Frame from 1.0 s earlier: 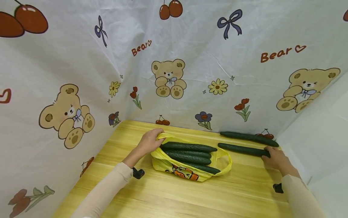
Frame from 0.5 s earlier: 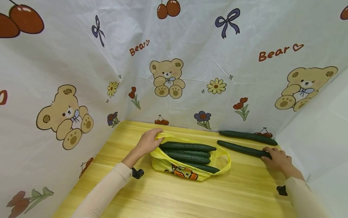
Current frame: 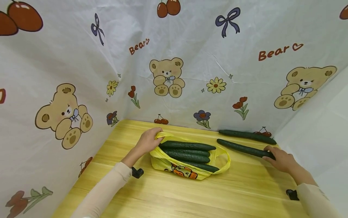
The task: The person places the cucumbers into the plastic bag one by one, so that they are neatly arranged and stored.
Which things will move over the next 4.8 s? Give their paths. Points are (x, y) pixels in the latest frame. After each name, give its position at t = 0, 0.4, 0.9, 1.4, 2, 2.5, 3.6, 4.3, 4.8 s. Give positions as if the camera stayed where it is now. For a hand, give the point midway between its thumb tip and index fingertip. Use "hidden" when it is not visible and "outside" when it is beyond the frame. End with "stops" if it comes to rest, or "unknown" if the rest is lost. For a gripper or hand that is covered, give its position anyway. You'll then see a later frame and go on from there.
straight dark green cucumber: (246, 150) (246, 147) (243, 143) (238, 141) (222, 143) (203, 145) (185, 148) (188, 149) (187, 150)
left hand: (166, 138) (166, 138) (166, 138) (166, 137) (166, 137) (166, 137) (165, 136) (163, 138) (157, 148)
right hand: (267, 154) (267, 152) (264, 146) (261, 144) (245, 145) (225, 145) (198, 148) (209, 150) (238, 142)

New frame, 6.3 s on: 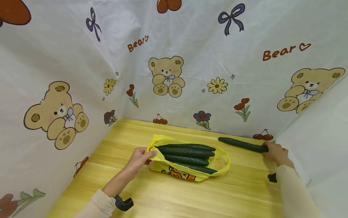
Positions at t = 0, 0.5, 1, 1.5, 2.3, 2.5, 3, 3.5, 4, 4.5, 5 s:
slightly curved dark green cucumber: (246, 145) (247, 146) (249, 143) (249, 140) (214, 148) (204, 150) (186, 150) (179, 152) (180, 152) (183, 153) (185, 153)
right hand: (266, 150) (268, 152) (270, 146) (271, 142) (237, 147) (227, 148) (206, 150) (194, 154) (198, 161) (207, 163) (223, 154)

